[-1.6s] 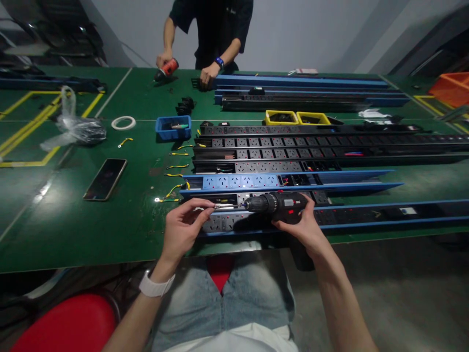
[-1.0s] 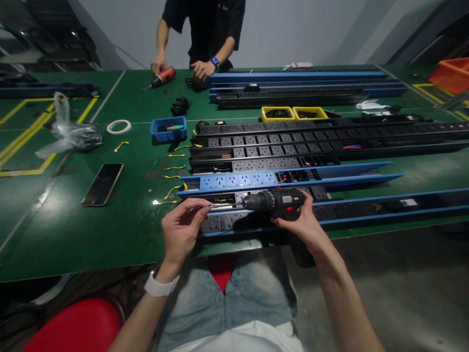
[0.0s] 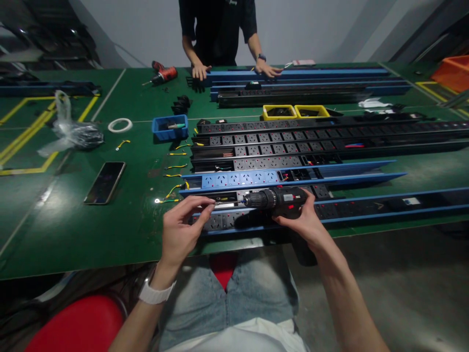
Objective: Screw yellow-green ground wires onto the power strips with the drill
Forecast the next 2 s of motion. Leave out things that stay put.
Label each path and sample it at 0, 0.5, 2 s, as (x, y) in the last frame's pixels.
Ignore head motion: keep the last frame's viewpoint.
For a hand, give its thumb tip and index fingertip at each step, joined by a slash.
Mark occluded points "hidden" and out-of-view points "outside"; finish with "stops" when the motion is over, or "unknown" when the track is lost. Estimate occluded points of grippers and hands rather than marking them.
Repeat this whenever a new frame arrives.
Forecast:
left hand: (213, 207)/(214, 203) (216, 205)/(212, 200) (181, 228)/(177, 215)

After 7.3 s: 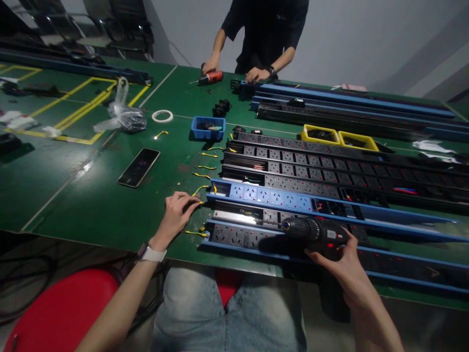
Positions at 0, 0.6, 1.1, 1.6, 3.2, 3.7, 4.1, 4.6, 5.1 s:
black cordless drill: (324, 238) (322, 238) (320, 238) (320, 237) (293, 204) (286, 200) (268, 185) (227, 182) (230, 191)
yellow-green ground wire with ring terminals: (196, 202) (193, 207) (193, 208) (200, 212) (209, 210) (209, 209) (210, 210) (211, 213) (208, 215)
left hand: (199, 204)/(200, 202) (200, 205)/(200, 204) (199, 205)/(198, 205) (207, 217)/(209, 216) (211, 210)/(213, 211) (211, 210)/(213, 211) (211, 211)/(212, 211) (213, 213)/(212, 212) (210, 212)/(214, 205)
right hand: (306, 246)/(335, 225) (304, 246)/(334, 224) (303, 245)/(331, 224) (301, 244)/(329, 222) (276, 222)/(317, 181) (268, 216)/(309, 176) (260, 199)/(277, 152) (224, 182)/(181, 166) (220, 190)/(169, 182)

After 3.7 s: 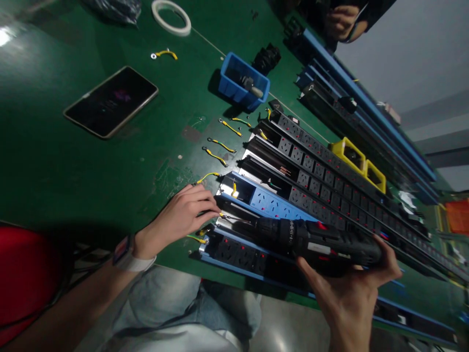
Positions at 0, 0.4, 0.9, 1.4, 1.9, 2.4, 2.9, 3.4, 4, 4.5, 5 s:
black cordless drill: (328, 247) (349, 250) (398, 326) (368, 319) (380, 321) (373, 294) (352, 238) (363, 259) (353, 267) (350, 285) (312, 241)
yellow-green ground wire with ring terminals: (218, 212) (218, 214) (218, 216) (212, 214) (205, 213) (209, 211) (216, 216) (215, 210) (211, 210) (211, 208) (212, 205)
left hand: (220, 214)/(220, 213) (220, 215)/(219, 213) (221, 218)/(217, 212) (217, 216)/(221, 203) (207, 215)/(225, 197) (213, 215)/(214, 204) (222, 219)/(216, 212) (215, 205)/(213, 207) (213, 202)/(211, 203) unknown
right hand: (297, 255)/(375, 235) (309, 245)/(419, 226) unknown

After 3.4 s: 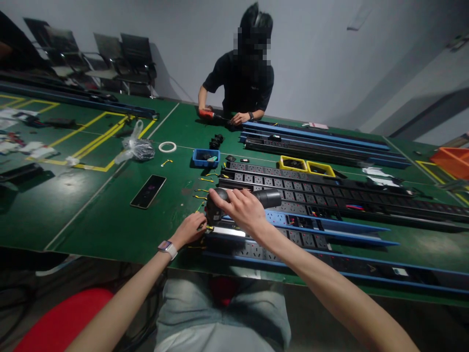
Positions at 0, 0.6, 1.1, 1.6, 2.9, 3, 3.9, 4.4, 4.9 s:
black cordless drill: (234, 202) (229, 205) (228, 210) (221, 205) (230, 194) stops
right hand: (229, 201)/(209, 189) (227, 201)/(206, 192) (224, 210)/(201, 201) (217, 204)/(196, 202) (225, 195)/(204, 186) (224, 196)/(204, 185) (226, 197)/(204, 188) stops

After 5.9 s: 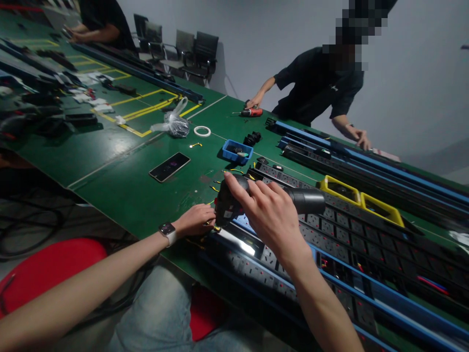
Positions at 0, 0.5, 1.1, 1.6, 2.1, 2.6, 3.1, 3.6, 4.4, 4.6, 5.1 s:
right hand: (249, 197)/(228, 173) (249, 198)/(225, 176) (252, 196)/(228, 172) (250, 198)/(225, 173) (246, 199)/(221, 179) (245, 199)/(221, 179) (248, 199)/(222, 178) (248, 199)/(223, 178) (247, 198)/(224, 175) stops

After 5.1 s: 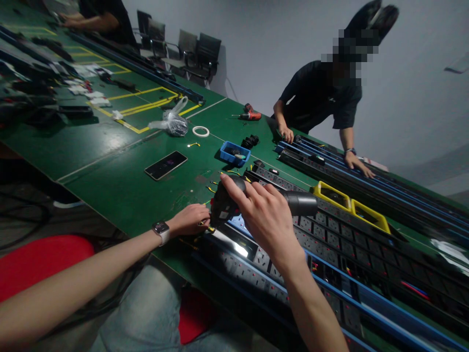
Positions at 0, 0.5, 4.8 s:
right hand: (246, 199)/(224, 174) (249, 195)/(232, 168) (241, 199)/(218, 177)

